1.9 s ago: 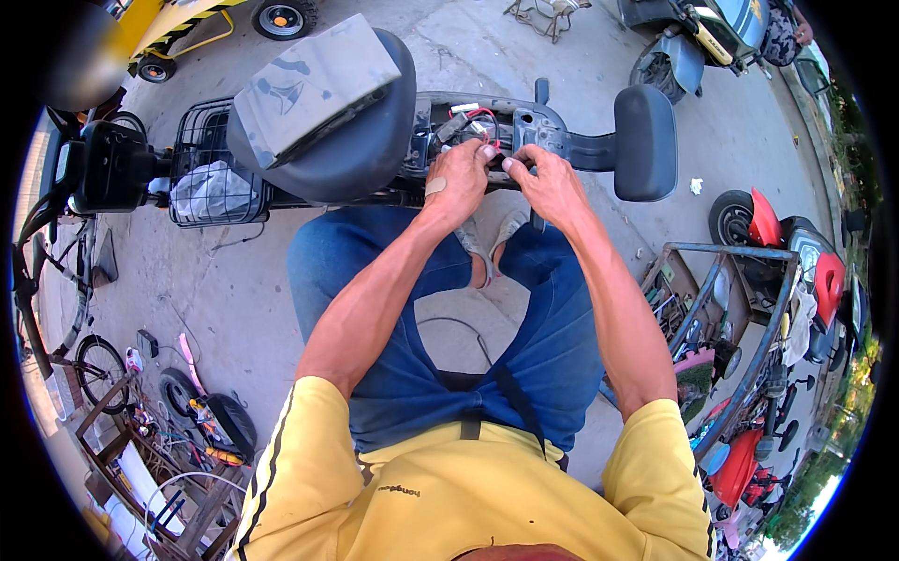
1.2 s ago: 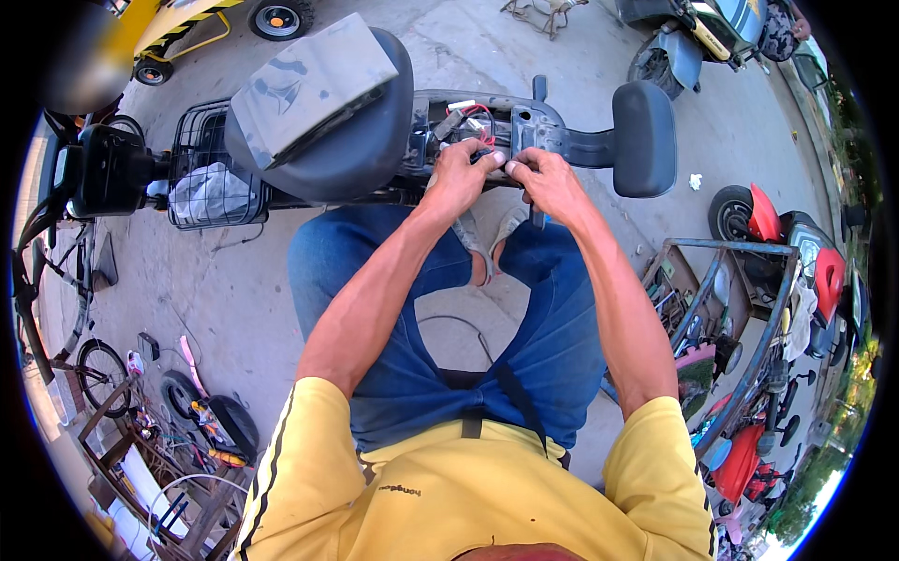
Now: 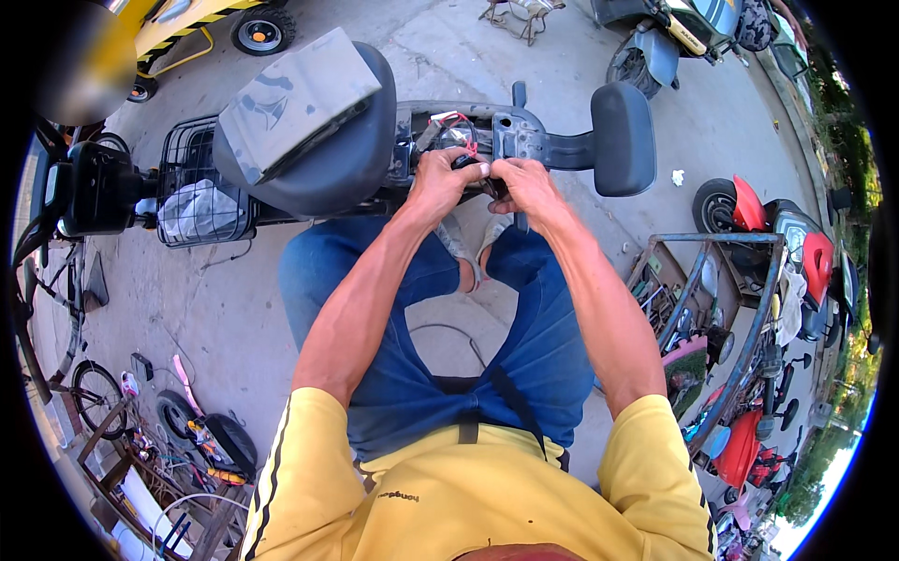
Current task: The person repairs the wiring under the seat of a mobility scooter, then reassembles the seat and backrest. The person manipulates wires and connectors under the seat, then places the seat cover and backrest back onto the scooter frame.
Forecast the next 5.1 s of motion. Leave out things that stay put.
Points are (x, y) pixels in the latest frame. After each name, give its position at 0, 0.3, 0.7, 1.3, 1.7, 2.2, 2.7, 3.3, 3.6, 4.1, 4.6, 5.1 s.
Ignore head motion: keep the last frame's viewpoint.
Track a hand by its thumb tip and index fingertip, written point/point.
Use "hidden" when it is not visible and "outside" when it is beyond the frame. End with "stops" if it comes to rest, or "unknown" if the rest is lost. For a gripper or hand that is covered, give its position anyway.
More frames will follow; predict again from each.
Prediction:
black electrical tape roll: (497, 185) (503, 163) (520, 149) (519, 149) (519, 149) (519, 149) (519, 149) (519, 149) (519, 149) (519, 149) (510, 148) (575, 227)
left hand: (485, 169)/(483, 167) (484, 163)/(481, 159) (473, 162)/(481, 157) (467, 170)/(466, 151) (463, 173)/(461, 150) (469, 164)/(467, 162) (462, 166)/(461, 162) (465, 191)/(475, 167) (462, 192)/(466, 160) (451, 171)/(448, 158) (446, 151)/(451, 126) (430, 133)/(438, 105)
right hand: (494, 167)/(489, 178) (517, 153)/(504, 161) (512, 167)/(521, 158) (475, 167)/(469, 168) (474, 166)/(465, 167) (470, 176)/(468, 169) (463, 175)/(466, 174) (472, 177)/(475, 167) (475, 170)/(472, 169) (487, 175)/(492, 159) (509, 167)/(520, 127) (548, 248)/(584, 208)

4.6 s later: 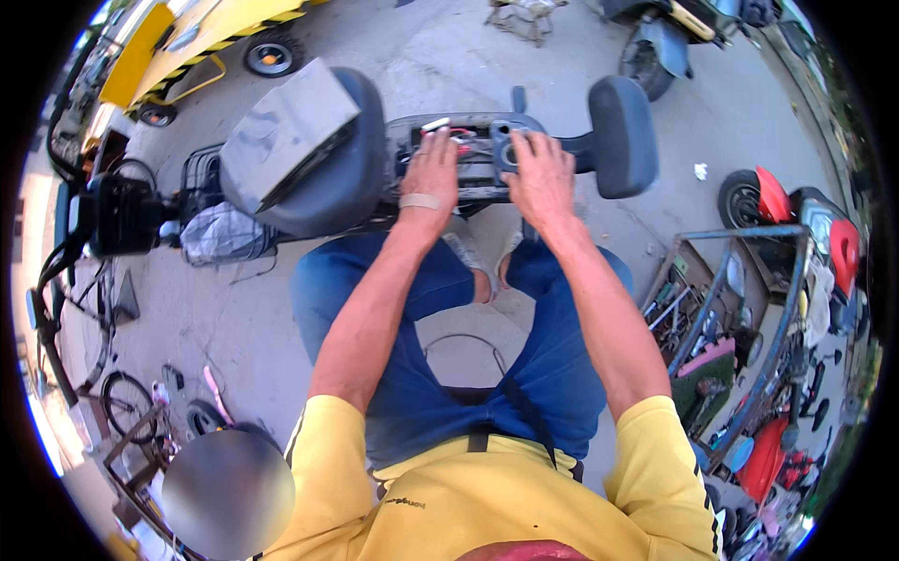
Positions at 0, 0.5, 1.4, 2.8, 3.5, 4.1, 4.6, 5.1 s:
black electrical tape roll: (507, 154) (572, 232) (569, 308) (346, 428) hidden hidden hidden hidden
left hand: (444, 164)/(448, 138) (429, 147)/(433, 119) (454, 155)/(444, 120) (350, 421)/(348, 432) (272, 459)/(274, 472) (300, 369)/(291, 354) (454, 181)/(429, 137) (438, 163)/(419, 143)
right hand: (509, 174)/(514, 133) (544, 257)/(582, 211) (561, 320)/(574, 291) (602, 222)/(575, 217) (613, 220)/(585, 219) (549, 235)/(546, 218) (489, 187)/(486, 163) (454, 142)/(452, 133)

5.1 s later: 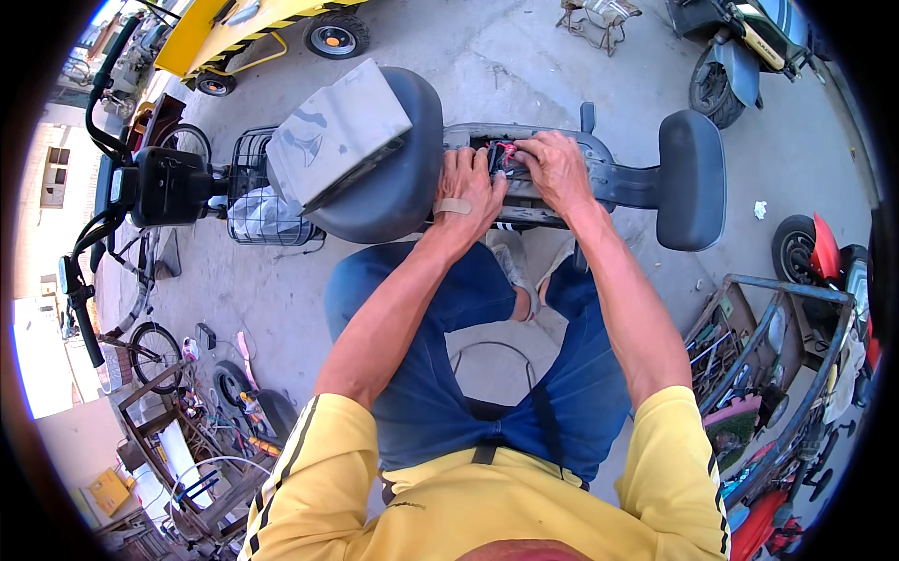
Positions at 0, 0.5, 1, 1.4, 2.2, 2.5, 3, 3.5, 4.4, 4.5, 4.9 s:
dusty gray plastic cover: (339, 135) (339, 135) (339, 135) (339, 135) (339, 135) (339, 135) (339, 135) (339, 135) (339, 135) (339, 135) (400, 115)
left hand: (501, 176)/(484, 151) (491, 183)/(483, 146) (489, 175)/(478, 144) (487, 185)/(482, 155) (504, 202)/(486, 164) (487, 186)/(484, 154) (496, 192)/(490, 160) (504, 182)/(483, 146) (468, 263)/(451, 199) (402, 200)/(330, 118) (391, 180)/(354, 66)
right hand: (521, 157)/(520, 147) (509, 155)/(509, 145) (515, 156)/(514, 151) (508, 165)/(499, 143) (501, 170)/(497, 160) (501, 172)/(497, 164) (503, 170)/(499, 149) (547, 178)/(544, 157) (591, 276)/(591, 260) (604, 284)/(597, 269) (594, 283)/(583, 268)

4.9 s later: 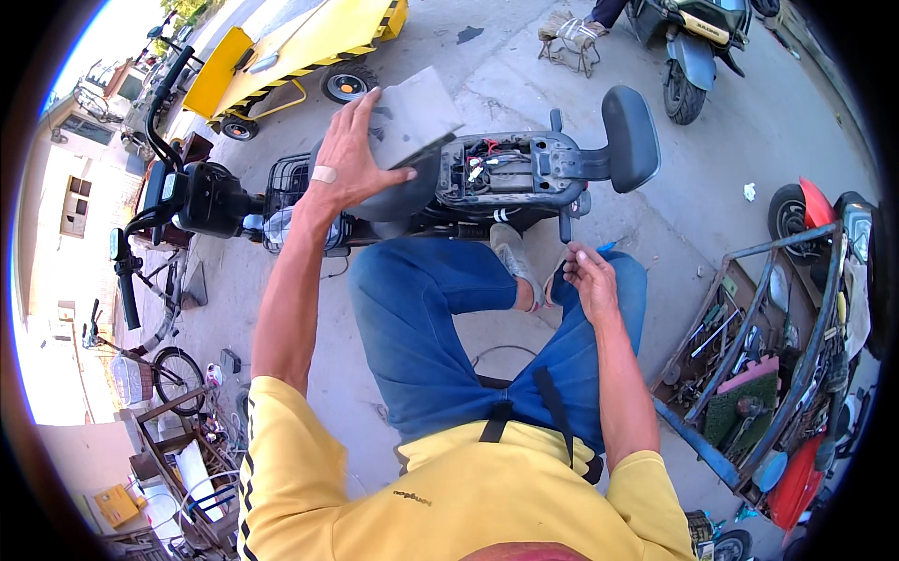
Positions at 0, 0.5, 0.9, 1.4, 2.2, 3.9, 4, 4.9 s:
dusty gray plastic cover: (407, 119) (507, 168) (505, 166) (502, 166) (555, 193) (533, 216) (522, 210) (476, 199)
left hand: (403, 168)/(375, 87) (489, 202)/(505, 136) (508, 218)/(525, 162) (491, 204)/(456, 177) (492, 205)/(481, 187) (494, 227)/(480, 210) (492, 222)/(475, 205) (439, 227)/(430, 213)
right hand: (580, 253)/(570, 245) (580, 256)/(570, 246) (578, 253)/(568, 245) (567, 217)/(576, 201) (600, 224)/(601, 213) (573, 249)/(578, 233) (569, 242)/(574, 225) (506, 155)/(494, 137)

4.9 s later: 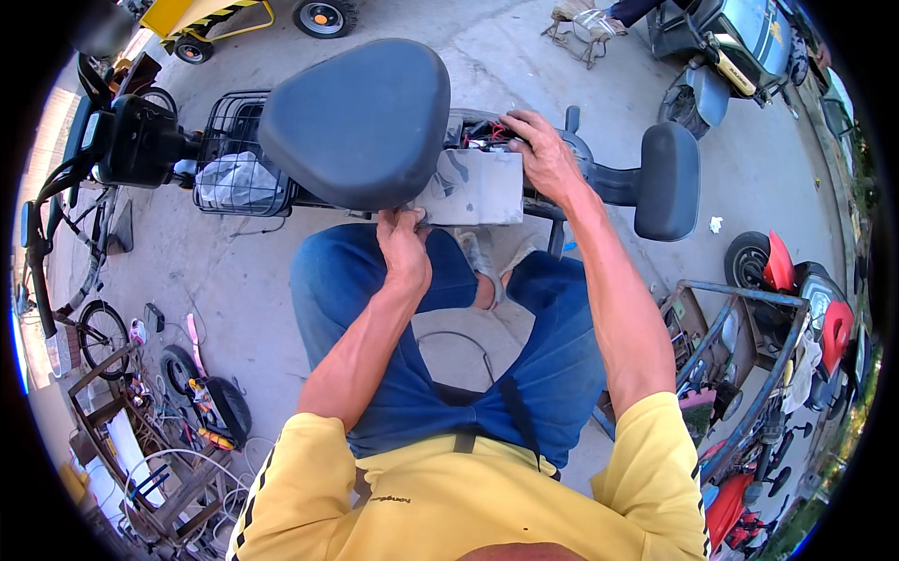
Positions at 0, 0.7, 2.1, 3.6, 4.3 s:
dusty gray plastic cover: (466, 188) (445, 195) (613, 241) (581, 276) (562, 256)
left hand: (416, 213)/(406, 193) (385, 220)/(379, 203) (560, 220)/(572, 216) (537, 254)/(548, 230) (515, 239)/(532, 217)
right hand: (514, 145)/(504, 121) (480, 153)/(484, 140) (611, 330)/(600, 306) (611, 314)/(599, 300) (607, 311)/(592, 288)

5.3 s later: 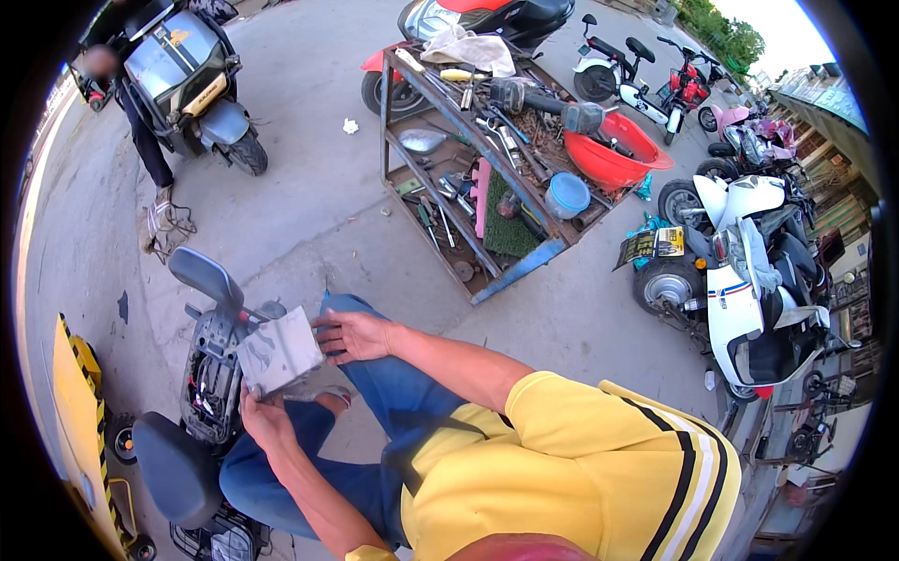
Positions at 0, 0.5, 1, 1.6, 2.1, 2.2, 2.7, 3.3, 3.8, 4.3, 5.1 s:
dusty gray plastic cover: (281, 352) (287, 353) (290, 350) (291, 350) (293, 358) (290, 360) (222, 394) (208, 380) stops
left hand: (257, 392)/(249, 373) (262, 387)/(252, 370) (269, 385)/(251, 371) (277, 385)/(255, 371) (285, 391)/(266, 384) (283, 394)/(264, 388) (226, 421)/(214, 423) (208, 405)/(205, 413) (206, 404)/(193, 418) (203, 397)/(187, 415) (224, 386)/(201, 403)
right hand: (329, 309)/(312, 326) (327, 316)/(311, 325) (327, 327)/(309, 327) (331, 329)/(313, 326) (331, 334)/(313, 331) (327, 336)/(311, 332) (317, 332)/(303, 332) (329, 314)/(311, 318) (333, 308)/(313, 313) stops

